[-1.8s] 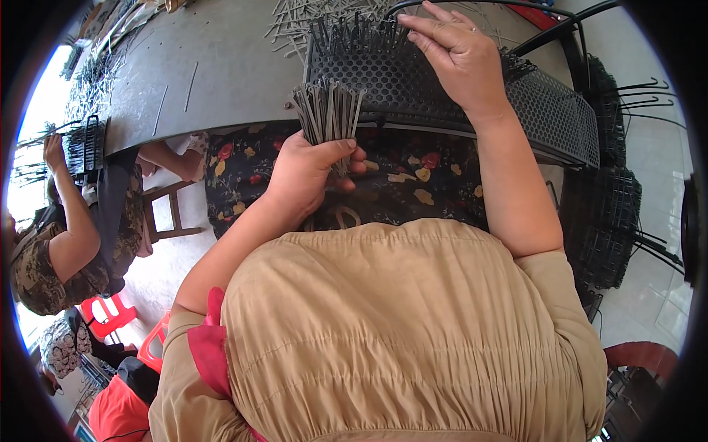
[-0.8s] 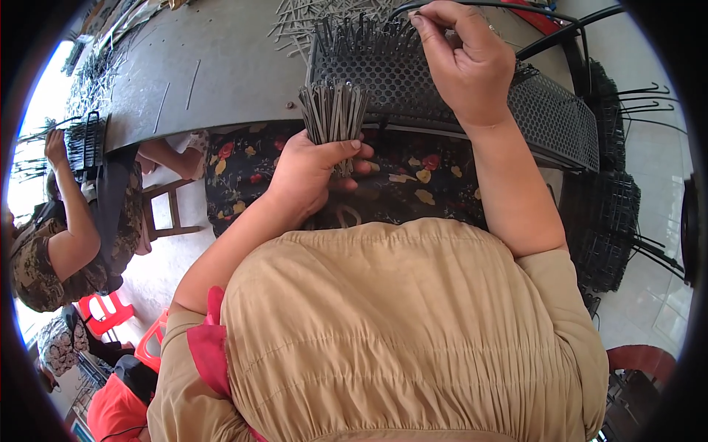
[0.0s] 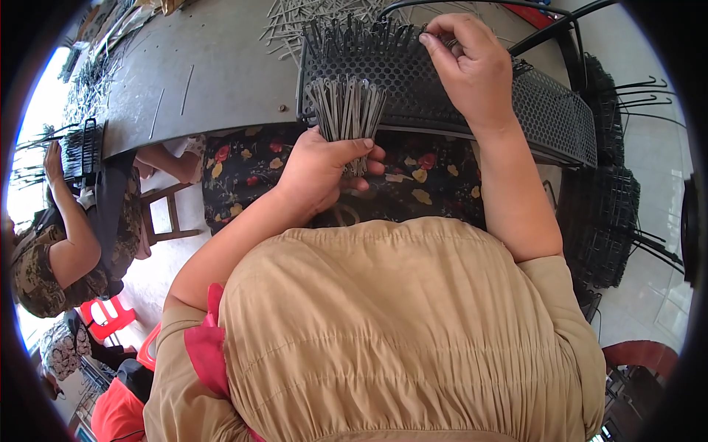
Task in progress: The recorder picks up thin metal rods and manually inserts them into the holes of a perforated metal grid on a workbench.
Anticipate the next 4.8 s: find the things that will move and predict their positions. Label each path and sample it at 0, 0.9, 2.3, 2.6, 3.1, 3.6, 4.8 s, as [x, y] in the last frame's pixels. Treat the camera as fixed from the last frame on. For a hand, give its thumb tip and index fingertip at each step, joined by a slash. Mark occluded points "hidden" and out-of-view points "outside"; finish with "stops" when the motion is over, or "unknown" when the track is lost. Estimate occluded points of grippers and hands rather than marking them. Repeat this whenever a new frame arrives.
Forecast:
small bunch of thin metal rods: hidden hidden [468, 48] [471, 48] [468, 46] [466, 50] [454, 50]
right hand: [427, 36]/[428, 27] [396, 78]/[398, 61] [500, 41]/[507, 38] [506, 43]/[512, 39] [506, 41]/[513, 37] [496, 43]/[503, 38] [478, 47]/[476, 36]

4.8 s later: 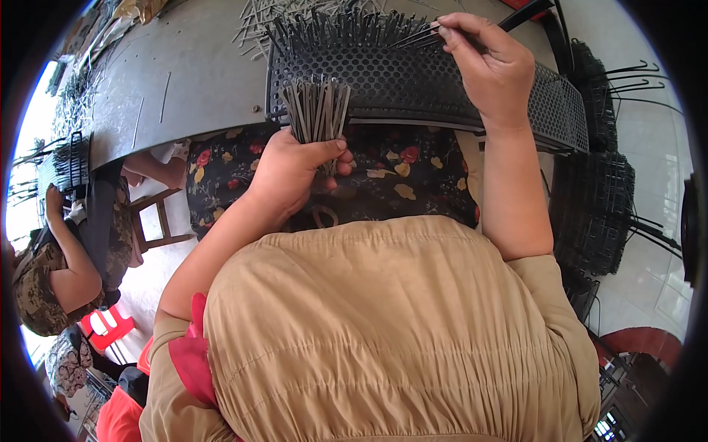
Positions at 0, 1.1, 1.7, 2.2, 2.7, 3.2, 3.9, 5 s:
large bundle of thin metal rods: [317, 119] [317, 119] [317, 119] [316, 120] [325, 112] [335, 107] [342, 115] [352, 131]
small bunch of thin metal rods: [423, 34] [393, 19] [397, 19] hidden hidden hidden hidden hidden
right hand: [448, 29]/[445, 18] [407, 12]/[403, 4] [412, 15]/[408, 5] [431, 24]/[418, 8] [422, 39]/[419, 9] [365, 82]/[361, 55] [389, 95]/[388, 77] [400, 104]/[395, 84]

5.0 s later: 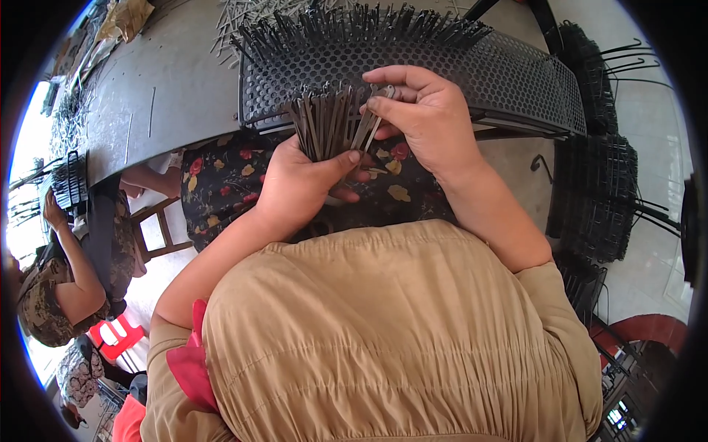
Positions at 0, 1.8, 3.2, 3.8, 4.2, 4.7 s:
large bundle of thin metal rods: [325, 131] [301, 117] [299, 117] [298, 116] [298, 116] [314, 114]
small bunch of thin metal rods: [370, 122] [437, 25] [408, 22] [414, 17] hidden hidden
left hand: [354, 150]/[356, 140] [329, 134]/[327, 134] [329, 134]/[328, 135] unknown
right hand: [371, 99]/[365, 78] [475, 15]/[484, 17] [422, 9]/[421, 1] [430, 13]/[427, 4] [414, 14]/[407, 1] [365, 88]/[363, 67]

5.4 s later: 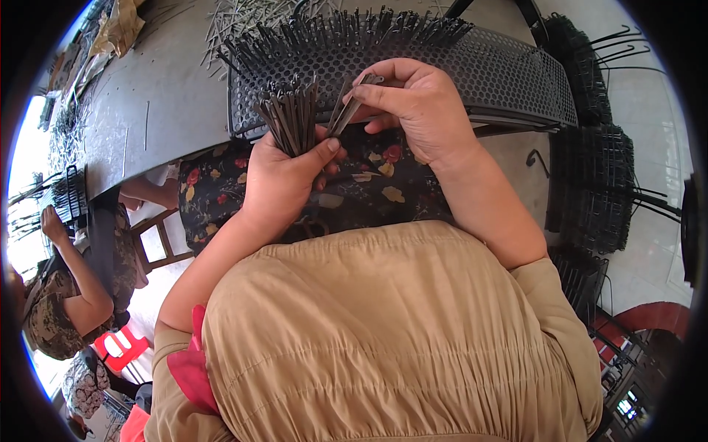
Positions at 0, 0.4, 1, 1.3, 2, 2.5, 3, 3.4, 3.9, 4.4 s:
large bundle of thin metal rods: [293, 126] [292, 130] [296, 133] [303, 135] stops
small bunch of thin metal rods: [348, 107] [360, 107] [349, 135] [338, 129] [368, 123] [461, 45] [465, 35] [456, 30] stops
left hand: [333, 140]/[328, 134] [331, 145]/[330, 143] [326, 142]/[330, 141] [329, 149]/[339, 143] [332, 145]/[343, 141] [334, 152]/[336, 150] [335, 150]/[336, 149] unknown
right hand: [361, 87]/[359, 82] [383, 79]/[377, 74] [358, 111]/[353, 101] [339, 146]/[331, 142] [408, 115]/[400, 87] [491, 21]/[491, 12] [501, 7]/[502, 3] [489, 13]/[491, 12] [493, 21]/[495, 15] [484, 16]/[487, 15]

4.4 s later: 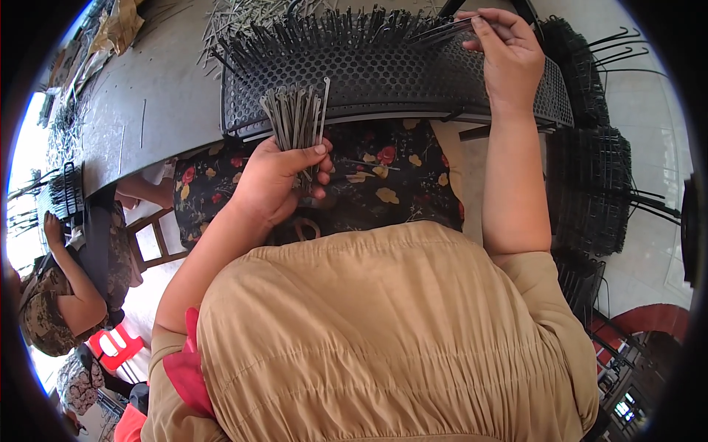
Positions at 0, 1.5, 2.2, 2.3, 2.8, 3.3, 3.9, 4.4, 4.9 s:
large bundle of thin metal rods: [297, 128] hidden [291, 132] [290, 134] [294, 135] [369, 121] [346, 119] [344, 119] [336, 120]
small bunch of thin metal rods: [445, 29] [418, 18] hidden hidden hidden hidden hidden hidden hidden
thin metal rod: [375, 166] hidden [359, 177] [360, 175] [404, 113] [474, 21] hidden hidden hidden
thin metal rod: [324, 110] hidden [324, 113] [323, 115] [329, 118] [404, 113] [383, 105] stops
right hand: [478, 15]/[481, 14] [435, 14]/[428, 5] [370, 168]/[363, 165] [369, 167]/[365, 164] [406, 160]/[396, 149] [459, 27]/[489, 5] [428, 53]/[438, 28] [398, 95]/[401, 62] [419, 75]/[422, 55]

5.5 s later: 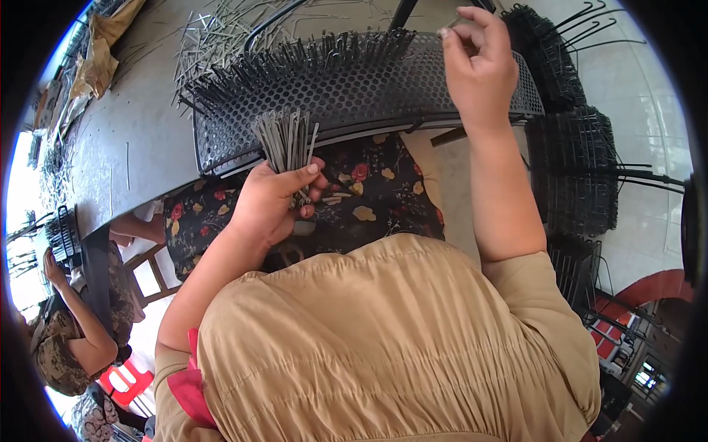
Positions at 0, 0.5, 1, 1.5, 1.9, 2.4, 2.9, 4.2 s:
large bundle of thin metal rods: [288, 149] [285, 150] [284, 151] [283, 155] [270, 153] [213, 173] [184, 190] [166, 206]
thin metal rod: [449, 27] [398, 43] hidden hidden hidden hidden hidden hidden
thin metal rod: [313, 145] [314, 145] [375, 84] [412, 49] hidden hidden hidden hidden
small bunch of thin metal rods: hidden hidden hidden hidden [307, 142] [248, 144] [218, 159] [187, 157]
left hand: [317, 166]/[318, 165] [316, 165]/[317, 165] [316, 165]/[316, 162] [307, 164]/[322, 153] [303, 166]/[304, 164] [246, 180]/[247, 171] [216, 196]/[217, 189] [196, 201]/[191, 198]
right hand: [446, 31]/[461, 15] [405, 48]/[403, 42] [403, 51]/[417, 40] [422, 43]/[426, 41] [321, 116]/[320, 95] [240, 132]/[242, 112] [219, 127]/[219, 119] [184, 137]/[187, 127]

